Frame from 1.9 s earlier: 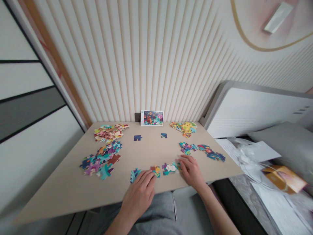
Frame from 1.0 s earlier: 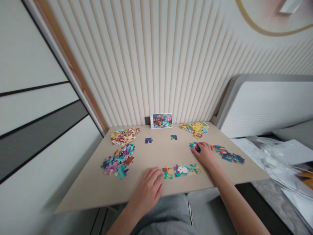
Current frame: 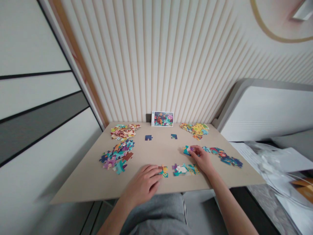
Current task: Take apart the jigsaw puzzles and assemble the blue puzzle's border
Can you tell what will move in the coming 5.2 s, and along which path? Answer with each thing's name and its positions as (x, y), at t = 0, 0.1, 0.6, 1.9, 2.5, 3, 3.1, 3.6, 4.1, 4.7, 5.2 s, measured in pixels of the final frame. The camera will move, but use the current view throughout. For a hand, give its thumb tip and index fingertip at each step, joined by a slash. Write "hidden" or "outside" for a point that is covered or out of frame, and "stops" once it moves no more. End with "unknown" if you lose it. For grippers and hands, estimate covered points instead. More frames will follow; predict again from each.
teal and purple edge piece: (189, 151) (189, 150) (176, 165) (169, 172) (169, 170) stops
left hand: (158, 183)/(165, 179) (158, 183)/(165, 179) (158, 182)/(164, 179) (158, 182)/(164, 174) (161, 182)/(164, 173) (162, 184)/(165, 173) (162, 185)/(165, 173) (163, 187)/(166, 173) (159, 184)/(162, 178) (148, 180)/(154, 172) (142, 181)/(147, 170)
right hand: (191, 151)/(191, 148) (191, 152)/(190, 149) (180, 162)/(178, 160) (179, 175)/(176, 166) (180, 175)/(174, 169) (180, 174)/(175, 168) (180, 175)/(174, 170) (179, 176)/(173, 174) (199, 173)/(196, 170) (202, 178)/(198, 171) (202, 178)/(198, 172)

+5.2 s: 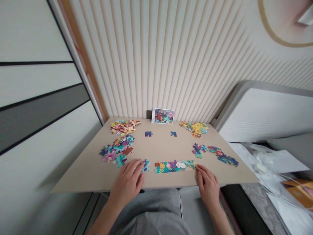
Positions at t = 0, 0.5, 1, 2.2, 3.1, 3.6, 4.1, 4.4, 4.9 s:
navy edge piece: (233, 162) (233, 162) (233, 162) (244, 165) (232, 161) (234, 164) hidden hidden hidden
right hand: (200, 175)/(196, 168) (200, 175)/(196, 168) (200, 174)/(196, 168) (243, 166)/(246, 163) (228, 161)/(229, 163) (232, 161)/(240, 161) (219, 155)/(223, 155) (228, 153)/(231, 152) (214, 150)/(216, 147)

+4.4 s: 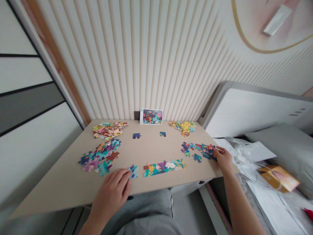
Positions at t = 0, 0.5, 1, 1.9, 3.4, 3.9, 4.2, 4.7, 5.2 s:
light blue and brown edge piece: (192, 146) (192, 146) (192, 143) (131, 157) (140, 153) (134, 158) (131, 161) (132, 160) (136, 158)
right hand: (213, 148)/(215, 148) (201, 146)/(203, 144) (193, 144)/(195, 140) (137, 156)/(134, 152) (140, 152)/(138, 143) (136, 156)/(140, 155) (135, 159)/(139, 160) (137, 157)/(137, 157) (138, 152)/(136, 150)

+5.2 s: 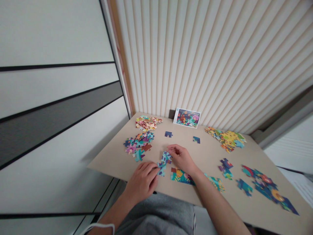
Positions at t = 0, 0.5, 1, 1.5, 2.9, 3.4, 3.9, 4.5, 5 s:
light blue and brown edge piece: (166, 157) (167, 162) (166, 162) (167, 157) (167, 161) (169, 158) (165, 166) (163, 169) (167, 171)
right hand: (169, 151)/(167, 149) (167, 155)/(166, 154) (168, 155)/(166, 154) (174, 159)/(166, 149) (168, 167)/(163, 156) (170, 163)/(164, 152) (167, 173)/(160, 168) (165, 178)/(158, 172) (182, 179)/(179, 171)

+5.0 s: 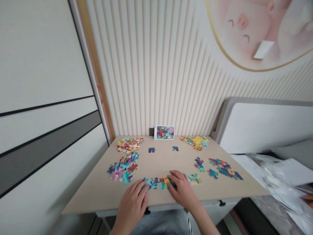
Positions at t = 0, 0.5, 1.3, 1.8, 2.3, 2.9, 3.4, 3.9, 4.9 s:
right hand: (170, 183)/(166, 178) (170, 183)/(167, 177) (168, 184)/(166, 175) (167, 186)/(162, 178) (167, 186)/(161, 181) (167, 188)/(162, 183) (187, 189)/(187, 180) (188, 189)/(187, 179) (197, 164)/(200, 159)

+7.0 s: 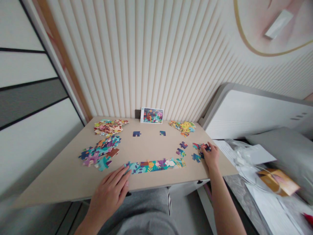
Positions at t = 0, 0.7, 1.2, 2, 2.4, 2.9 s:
navy edge piece with red patch: (207, 148) (184, 145) (162, 137) (140, 139) stops
left hand: (127, 183)/(133, 171) (126, 178)/(133, 168) (137, 135)/(138, 130) (140, 134)/(140, 133) (141, 133)/(140, 131) (141, 137)/(140, 131)
right hand: (203, 146)/(208, 142) (186, 148)/(181, 143) (164, 138)/(163, 139) (143, 138)/(144, 136) (143, 138)/(143, 131) (142, 138)/(141, 138)

